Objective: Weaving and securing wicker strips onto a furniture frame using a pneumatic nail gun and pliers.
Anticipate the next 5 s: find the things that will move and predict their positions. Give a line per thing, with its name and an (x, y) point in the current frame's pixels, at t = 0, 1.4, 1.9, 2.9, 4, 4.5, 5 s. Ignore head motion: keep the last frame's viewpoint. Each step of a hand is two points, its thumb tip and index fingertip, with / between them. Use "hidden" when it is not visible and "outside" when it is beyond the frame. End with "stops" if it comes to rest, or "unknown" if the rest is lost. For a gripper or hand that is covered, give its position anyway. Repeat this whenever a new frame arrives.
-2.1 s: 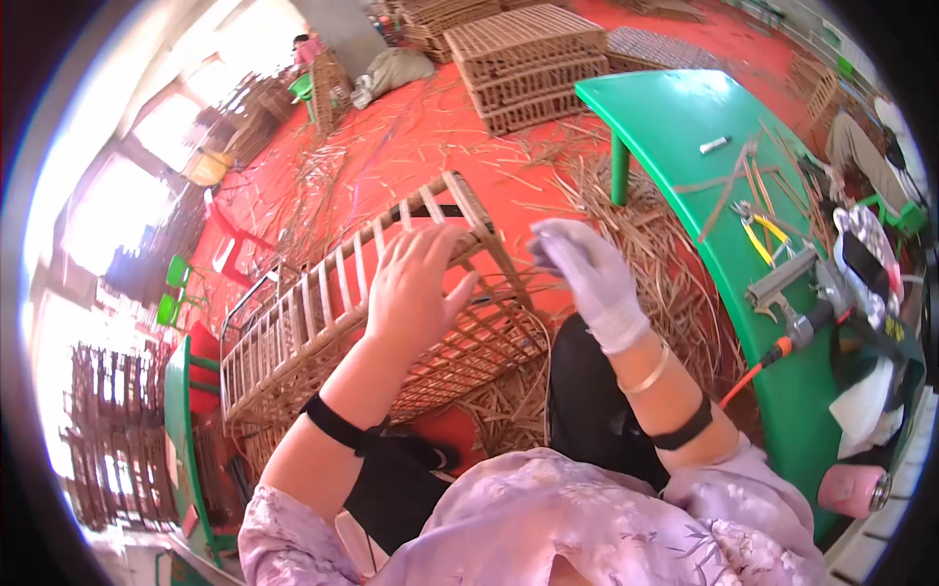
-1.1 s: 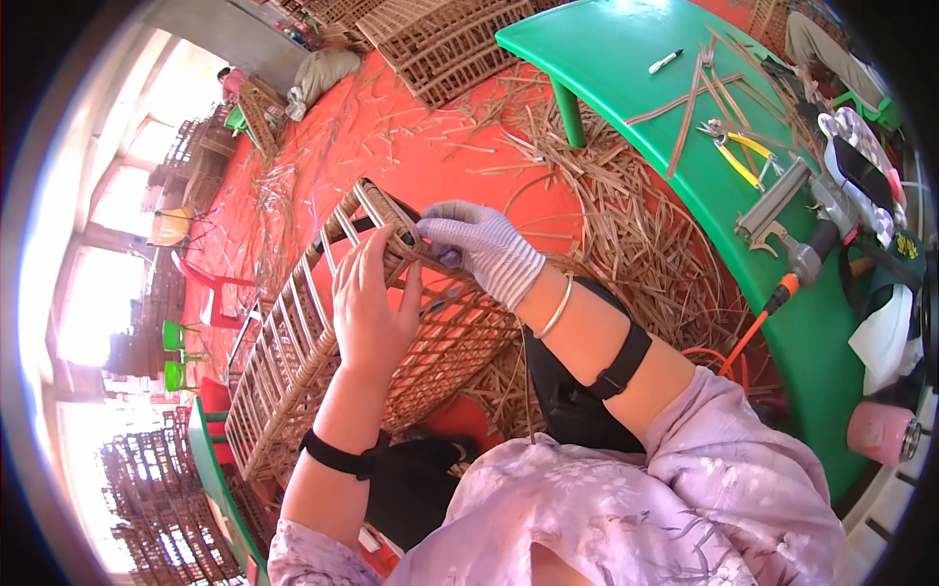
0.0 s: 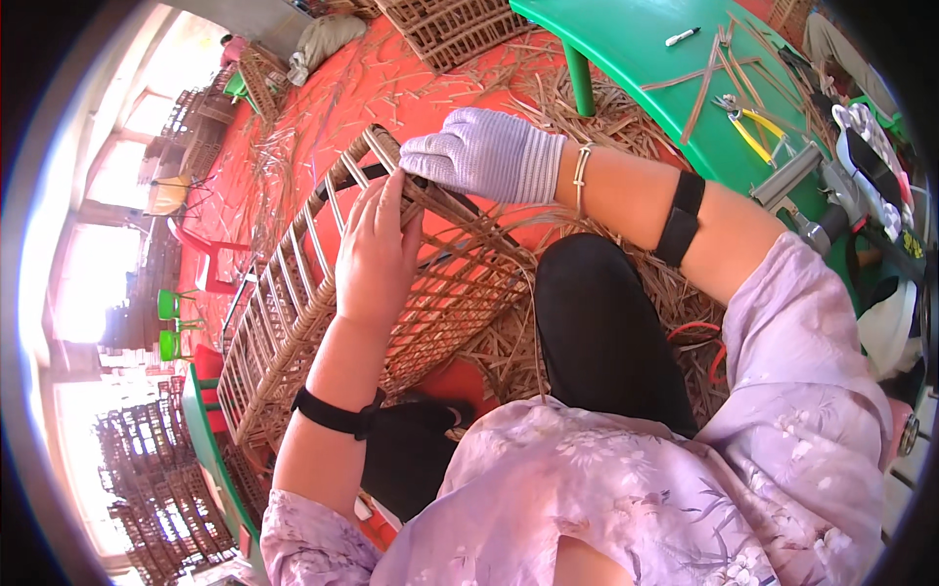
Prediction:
woven wicker frame with black metal rail: (396, 300) (398, 300) (310, 354) (271, 347) (479, 291) (470, 305) (444, 320)
left hand: (415, 215)/(397, 170) (421, 185)/(379, 157) (156, 321)/(139, 311) (115, 343)/(112, 335) (361, 463)/(334, 441) (339, 453)/(314, 433) (371, 482)/(344, 458)
right hand: (442, 173)/(407, 158) (513, 226)/(509, 187) (507, 244)/(501, 221) (381, 257)/(404, 242) (610, 158)/(613, 139) (621, 198)/(610, 177) (467, 330)/(425, 281)

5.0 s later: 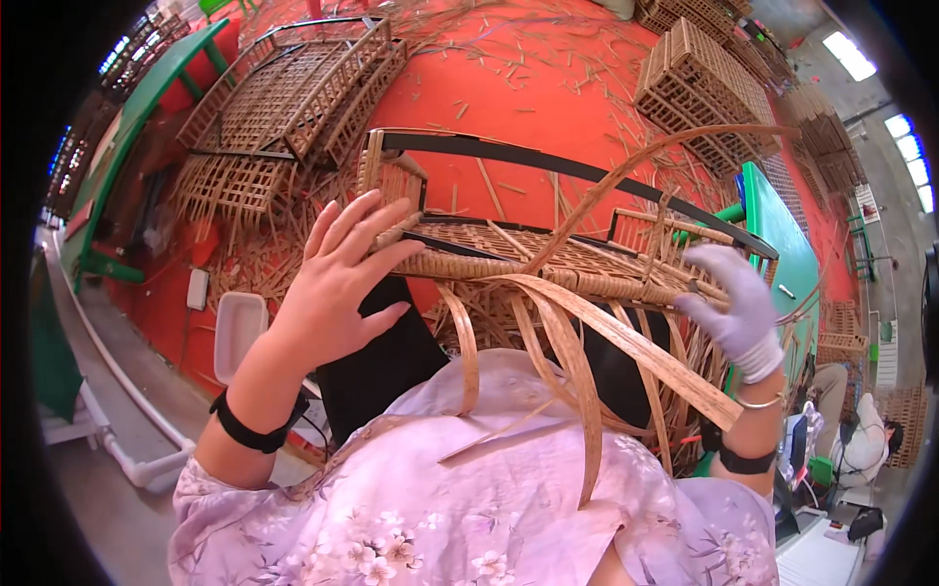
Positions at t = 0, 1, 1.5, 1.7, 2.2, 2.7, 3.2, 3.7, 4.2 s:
woven wicker frame with black metal rail: (550, 246) (555, 255) (556, 264) (609, 274) (656, 309) (675, 299) stops
loose wicker strip: (770, 325) (770, 325) (770, 325) (770, 325) (770, 325) (779, 323) (845, 303) (544, 244) (267, 165)
left hand: (391, 298)/(415, 247) (463, 335)/(471, 324) (419, 347)/(428, 333) (428, 335)/(437, 326) (331, 265)/(345, 262) (176, 237)/(263, 190) (190, 166)/(252, 147) (503, 250)/(501, 244) (298, 209)/(316, 189)
right hand: (681, 301)/(694, 255) (578, 295)/(566, 252) (562, 308)/(509, 317) (581, 326)/(543, 324) (759, 314)/(741, 305) (740, 331)/(742, 325) (850, 320)/(861, 318) (547, 370)/(546, 336) (794, 394)/(789, 389)

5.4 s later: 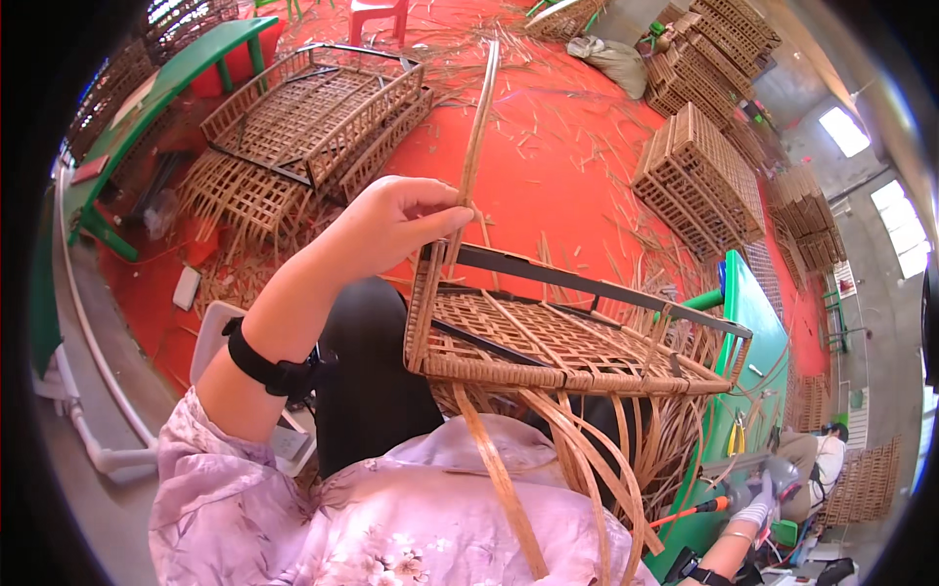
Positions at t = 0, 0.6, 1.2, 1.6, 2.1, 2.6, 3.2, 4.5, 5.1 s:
woven wicker frame with black metal rail: (565, 334) (538, 327) (513, 326) (503, 326) (517, 327) (587, 354) (607, 377) (582, 366) (583, 358)
grey pneumatic nail gun: (756, 476) (744, 304) (615, 274) (589, 273) (650, 285) (765, 447) (719, 482) (716, 483) hidden
loose wicker strip: (474, 146) (471, 151) (493, 146) (499, 147) (467, 186) (473, 229) stops
left hand: (466, 219)/(465, 220) (466, 210)/(462, 218) (473, 217)/(474, 212) (476, 214)/(481, 209) (468, 224)/(467, 216) (495, 391)/(509, 331) (454, 315)/(462, 277) unknown
right hand: (771, 470)/(759, 480) (707, 373)/(703, 331) (570, 363)/(573, 306) (552, 352)/(555, 312) (616, 364)/(632, 352) (766, 446)/(761, 450) (738, 488)/(726, 491) unknown

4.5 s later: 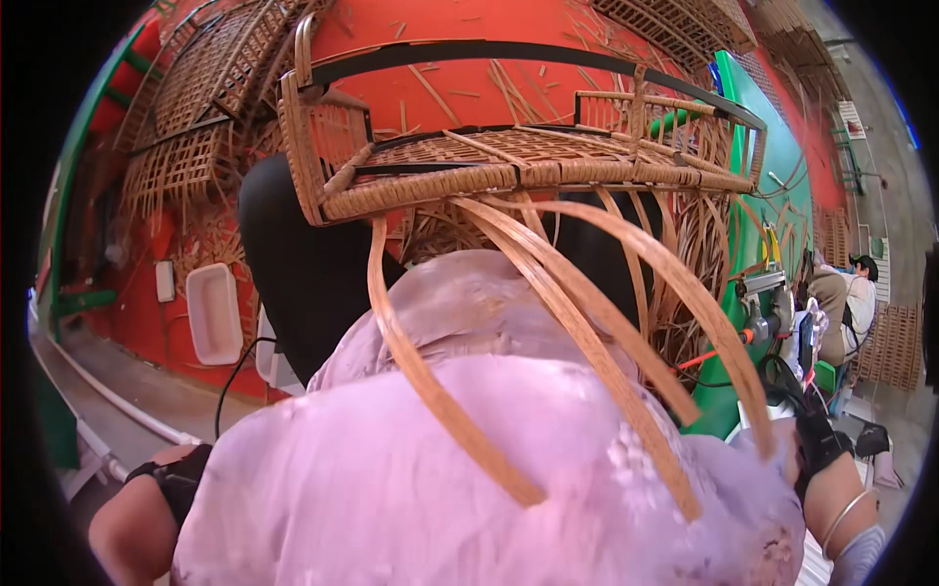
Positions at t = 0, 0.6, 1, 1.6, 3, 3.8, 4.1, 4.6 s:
woven wicker frame with black metal rail: (528, 151) (527, 139) (522, 144) (524, 135) (520, 132) (512, 128) (500, 115) (458, 165)
loose wicker strip: (304, 51) (304, 51) (304, 51) (308, 54) (275, 58) (359, 173) (328, 162) (295, 103)
right hand: outside (703, 176)/(704, 148) (633, 200)/(660, 179) (646, 350)/(570, 245) (361, 174)/(366, 174) (369, 209)/(398, 227) (361, 200)/(391, 233) outside/(317, 61)

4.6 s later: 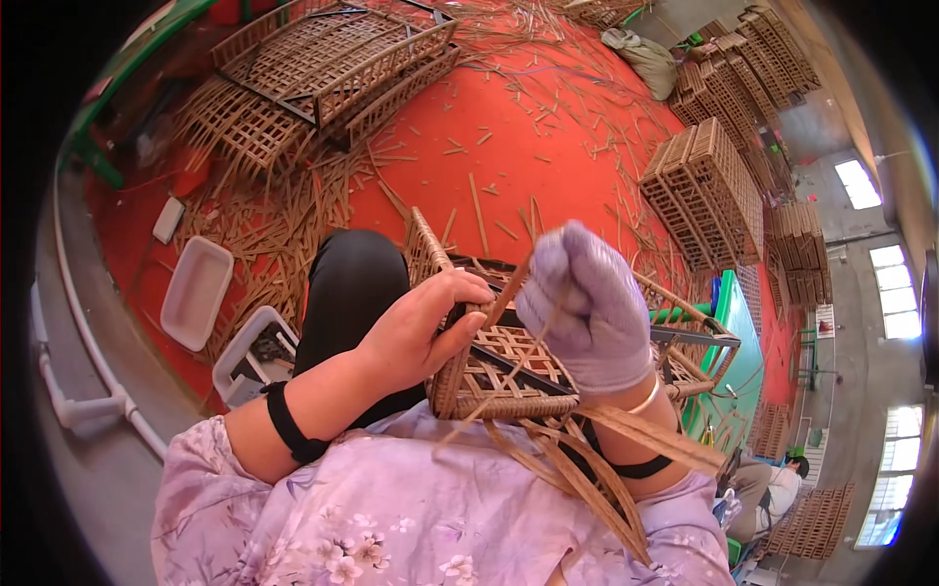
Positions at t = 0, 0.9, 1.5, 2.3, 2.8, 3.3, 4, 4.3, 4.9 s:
woven wicker frame with black metal rail: (543, 359) (623, 334) (594, 351) (626, 342) (600, 343) (586, 344) (590, 343) (595, 341) (607, 340)
loose wicker strip: (511, 290) (490, 268) (483, 312) (470, 329) (480, 311) (477, 316) (489, 328) (506, 340) (525, 313)
left hand: (480, 322)/(484, 299) (470, 323)/(479, 290) (470, 333)/(482, 299) (478, 339)/(488, 318) (471, 323)/(483, 296) (490, 320)/(489, 297) (492, 302)/(484, 294) (479, 299)/(482, 302) (474, 337)/(497, 298)
right hand: (585, 232)/(543, 272) (490, 182)/(470, 193) (492, 346)/(477, 325) (455, 331)/(442, 336) (478, 328)/(465, 358) (474, 341)/(456, 354) (481, 347)/(470, 366) (487, 356)/(488, 374) (521, 330)/(507, 351)

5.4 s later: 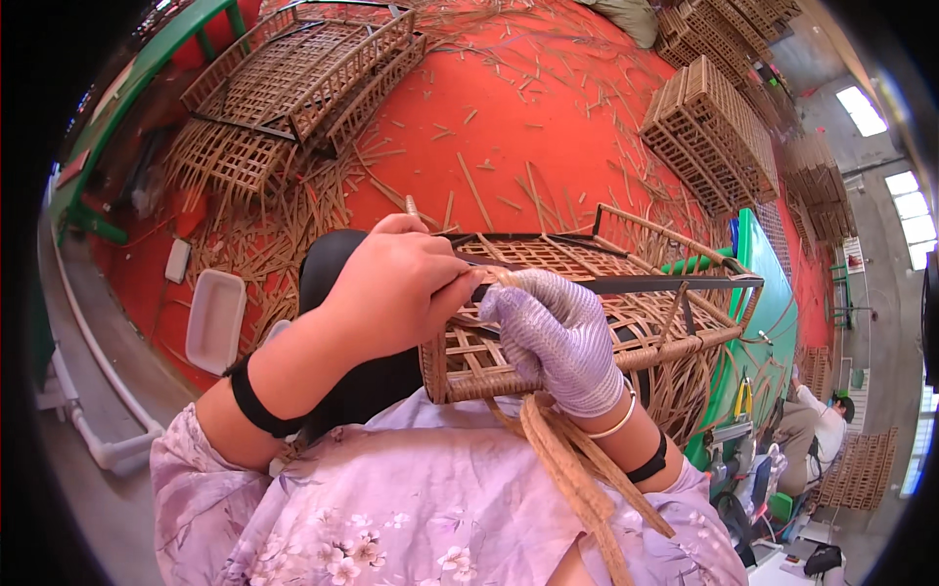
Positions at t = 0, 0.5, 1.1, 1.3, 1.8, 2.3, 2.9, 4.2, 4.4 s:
loose wicker strip: (496, 274) (494, 238) (485, 191) (452, 210) (431, 218) (439, 292) (440, 292) (478, 319) (475, 322)
left hand: (474, 284)/(453, 286) (483, 262)/(435, 273) (461, 239)/(450, 221) (443, 309)/(454, 268) (446, 314)/(453, 279) (433, 310)/(444, 273) (462, 292)/(464, 265) (446, 312)/(478, 271) (450, 308)/(479, 269)
right hand: (500, 297)/(483, 305) (493, 307)/(498, 282) (479, 313)/(482, 278) (476, 314)/(480, 276) (473, 322)/(480, 295) (453, 336)/(456, 316) (440, 308)/(423, 305) (481, 349)/(471, 342) (479, 348)/(470, 359)

